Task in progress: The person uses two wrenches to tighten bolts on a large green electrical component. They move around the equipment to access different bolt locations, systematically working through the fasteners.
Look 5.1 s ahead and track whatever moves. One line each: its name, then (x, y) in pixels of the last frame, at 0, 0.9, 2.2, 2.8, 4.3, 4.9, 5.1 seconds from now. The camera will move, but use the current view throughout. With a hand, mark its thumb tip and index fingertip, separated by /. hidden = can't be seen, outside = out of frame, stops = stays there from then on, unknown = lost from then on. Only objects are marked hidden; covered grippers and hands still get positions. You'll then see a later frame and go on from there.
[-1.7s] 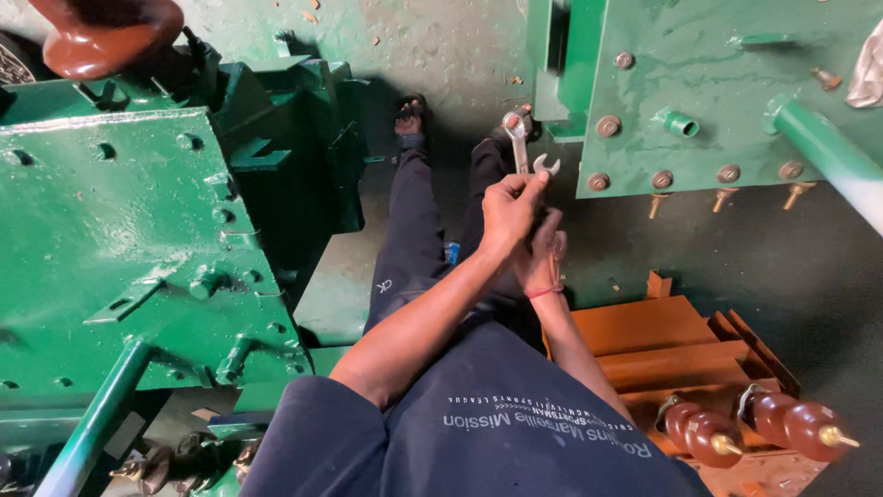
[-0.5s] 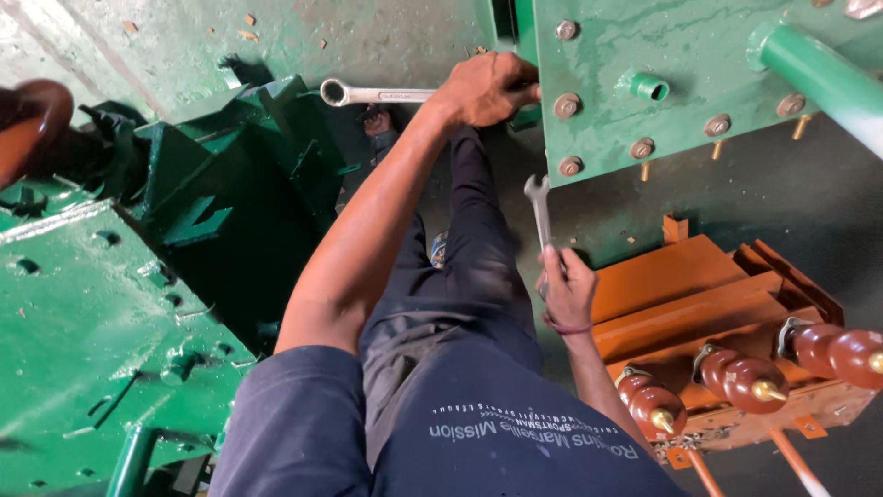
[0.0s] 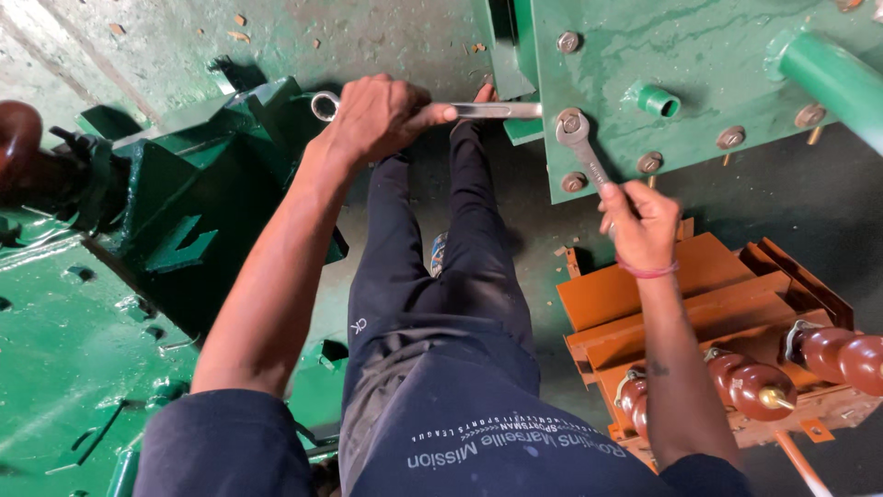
long ring wrench: (441, 109) (436, 113) (438, 137) (442, 201) (516, 165) (525, 210) (630, 162)
open-ended wrench: (597, 171) (601, 208) (560, 196) (379, 248) (435, 75) stops
left hand: (455, 115)/(419, 112) (440, 121)/(398, 112) (424, 144)/(394, 137) (397, 270)/(404, 271) (504, 61)/(505, 63) (576, 51)/(510, 47) (587, 46)/(533, 44)
right hand: (601, 188)/(598, 210) (584, 272)/(614, 251) (538, 233)/(549, 254) (432, 256)/(431, 244) (539, 157)/(503, 186) (516, 243)/(520, 273) (620, 195)/(652, 218)

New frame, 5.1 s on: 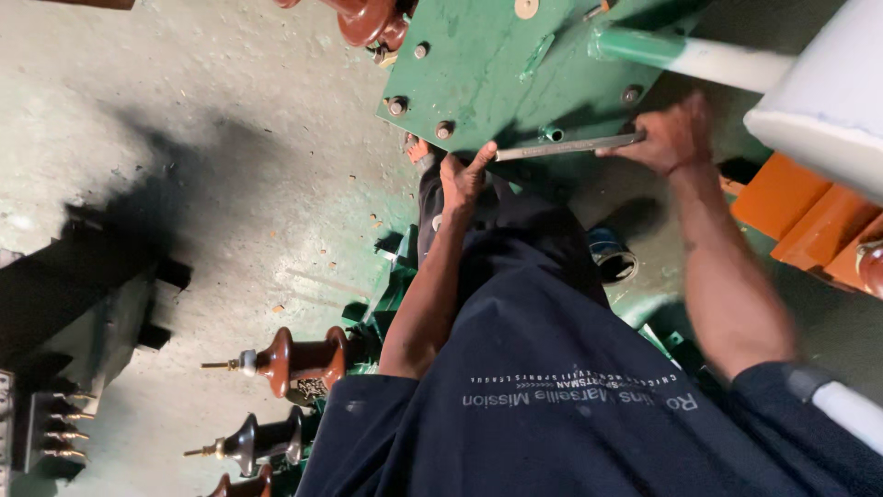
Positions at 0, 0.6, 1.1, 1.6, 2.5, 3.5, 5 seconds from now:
long ring wrench: (586, 145) (568, 145) (567, 159) (559, 163) (557, 183) (503, 194) (515, 200)
open-ended wrench: (448, 204) hidden hidden hidden (466, 164) (458, 168) (456, 166)
left hand: (495, 144)/(479, 153) (496, 143)/(487, 144) (495, 147)/(483, 150) (497, 143)/(483, 138) (450, 121)/(449, 127) stops
right hand: (594, 167)/(634, 158) (569, 159)/(615, 176) (556, 165)/(606, 178) (545, 169)/(584, 186) (543, 180)/(573, 196) (505, 190)/(517, 215) (495, 187)/(496, 204)

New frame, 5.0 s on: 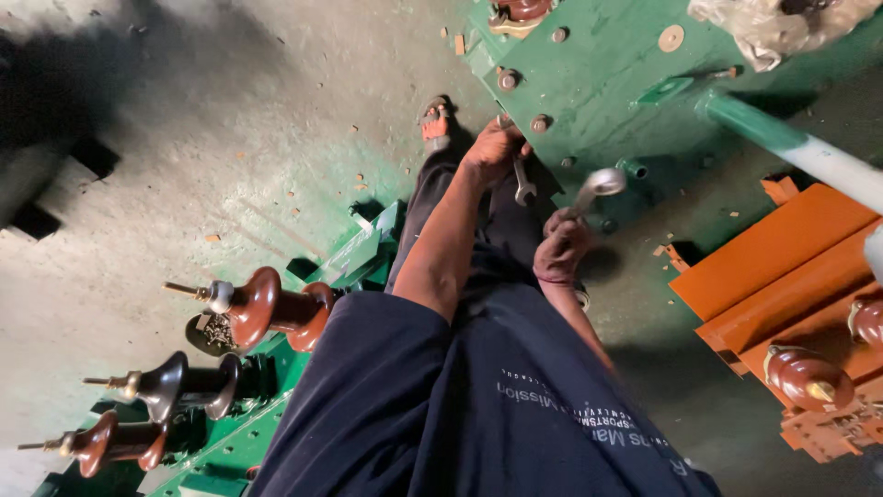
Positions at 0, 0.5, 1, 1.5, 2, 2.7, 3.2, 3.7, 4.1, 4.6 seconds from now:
long ring wrench: (574, 218) (581, 182) (560, 189) (567, 210) (562, 199) (593, 198) (603, 226) (583, 291) (608, 283) (606, 258)
open-ended wrench: (516, 162) (522, 150) (517, 157) (515, 161) (508, 158) (496, 176) (593, 232) (571, 297) (601, 296) (596, 281)
left hand: (531, 122)/(532, 119) (531, 121)/(534, 118) (533, 116)/(536, 114) (524, 123)/(525, 128) (517, 120)/(517, 122) (507, 135)/(513, 148) (697, 54)/(693, 48) outside outside (762, 58)/(764, 40)
right hand: (563, 199)/(548, 215) (561, 204)/(545, 222) (568, 203)/(555, 223) (567, 222)/(560, 250) (572, 216)/(558, 225) (552, 221)/(573, 230) (594, 260)/(602, 262) (572, 325)/(569, 324) (589, 315)/(591, 325) (582, 307)/(588, 311)

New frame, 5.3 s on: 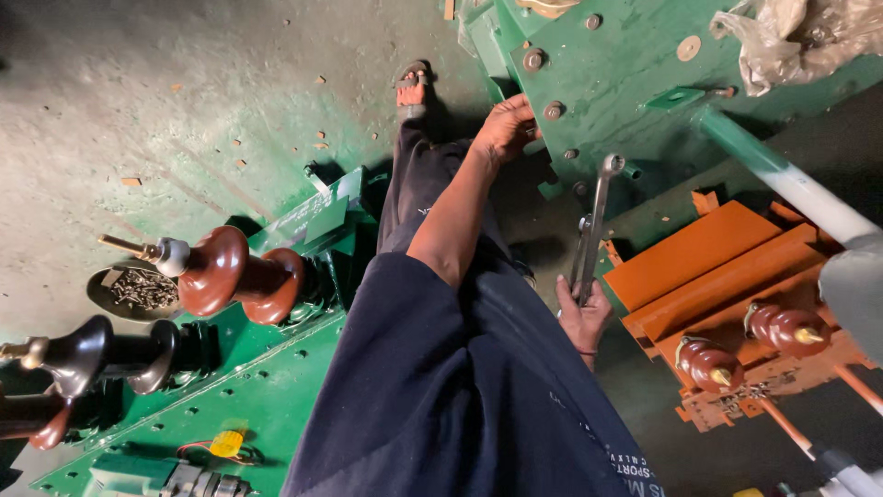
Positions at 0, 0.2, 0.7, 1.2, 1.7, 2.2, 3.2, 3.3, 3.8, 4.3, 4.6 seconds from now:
long ring wrench: (595, 235) (582, 236) (571, 236) (570, 237) (572, 221) (567, 218) (580, 222) (576, 221) (589, 196) (583, 176) (530, 188)
open-ended wrench: (581, 260) (569, 263) (560, 259) (559, 260) (561, 245) (557, 241) (505, 130) (504, 130) (518, 154) (497, 163) (496, 159)
left hand: (542, 109)/(545, 103) (540, 102)/(544, 100) (543, 101)/(550, 95) (539, 115)/(548, 108) (544, 104)/(551, 106) (527, 149)/(535, 166) (536, 114)/(536, 111) (538, 112)/(539, 109) (560, 112)/(542, 116) stops
right hand: (561, 280)/(574, 298) (551, 283)/(564, 301) (542, 282)/(553, 300) (542, 283)/(553, 301) (547, 268)/(560, 285) (545, 262)/(559, 278) (573, 249)/(576, 273) (574, 248)/(570, 268) (600, 202)/(601, 216) (586, 195)/(583, 208) (541, 204)/(532, 212)

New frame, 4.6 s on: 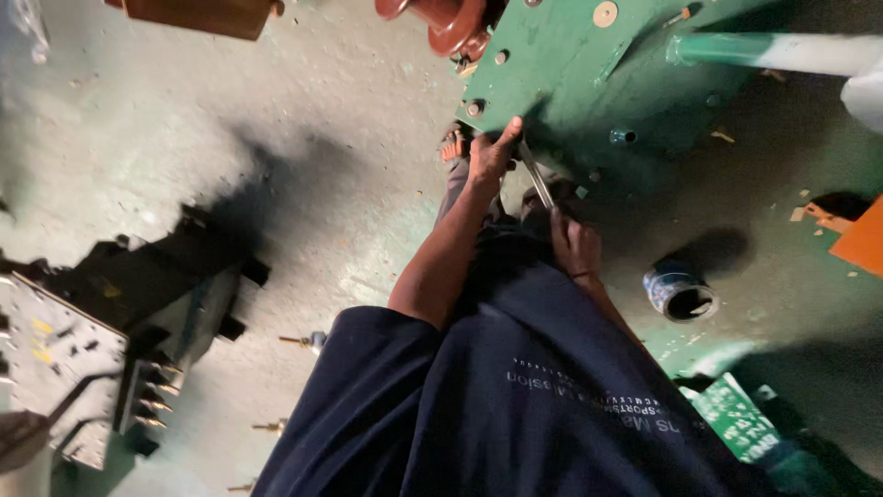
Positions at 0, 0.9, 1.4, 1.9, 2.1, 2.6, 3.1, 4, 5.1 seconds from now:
long ring wrench: (548, 200) (501, 207) (548, 223) (554, 219) (493, 194) (505, 213) (578, 210) (552, 221) (528, 217)
open-ended wrench: (497, 193) (496, 187) (496, 184) (492, 182) (494, 179) (502, 171) (510, 162) (454, 167) (589, 211)
left hand: (518, 128)/(518, 143) (522, 133)/(520, 141) (522, 131)/(520, 132) (520, 136)/(515, 137) (519, 130)/(516, 130) (523, 130)/(520, 129) (526, 132)/(518, 143) (488, 160)/(486, 160) (518, 169)/(510, 153)
right hand: (561, 209)/(568, 219) (504, 205)/(496, 229) (529, 190)/(531, 217) (524, 192)/(531, 225) (507, 195)/(499, 214) (517, 199)/(516, 205) (537, 188)/(546, 200) (542, 205)/(548, 235) (590, 242)/(589, 239)

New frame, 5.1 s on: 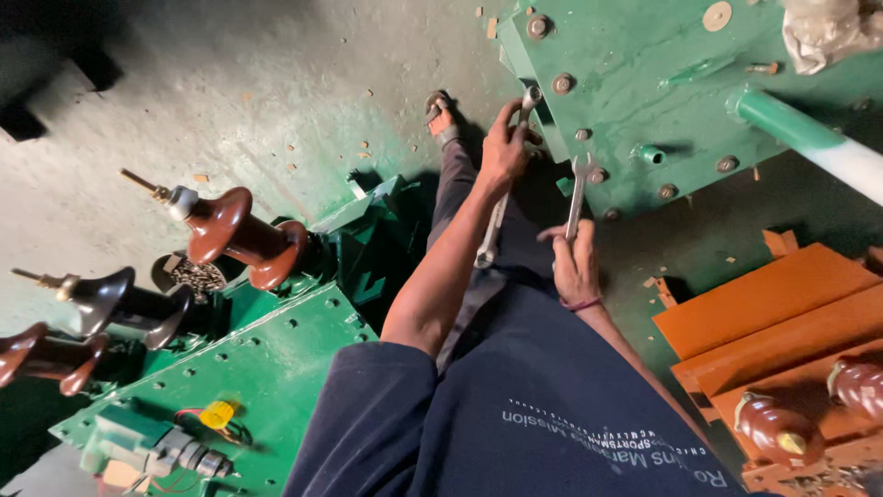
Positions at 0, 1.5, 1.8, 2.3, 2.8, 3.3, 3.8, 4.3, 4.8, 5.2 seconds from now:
long ring wrench: (506, 179) (486, 124) (489, 131) (487, 126) (488, 132) (514, 112) (486, 123) stops
open-ended wrench: (575, 207) (550, 143) (549, 144) (520, 121) (520, 114) (509, 113) (556, 147) (549, 139) (539, 135) (533, 126)
left hand: (527, 124)/(527, 102) (461, 127)/(448, 143) (459, 141)/(445, 155) (457, 135)/(443, 150) (453, 139)/(443, 150) (454, 149)/(443, 144) (457, 132)/(446, 147) stops
right hand: (559, 237)/(560, 234) (551, 146)/(533, 168) (533, 144)/(535, 172) (496, 101)/(499, 149) (515, 80)/(497, 130) (492, 84)/(484, 132) (554, 150)/(544, 182) (555, 132)/(538, 171) (554, 123)/(528, 165) (515, 120)/(505, 160)

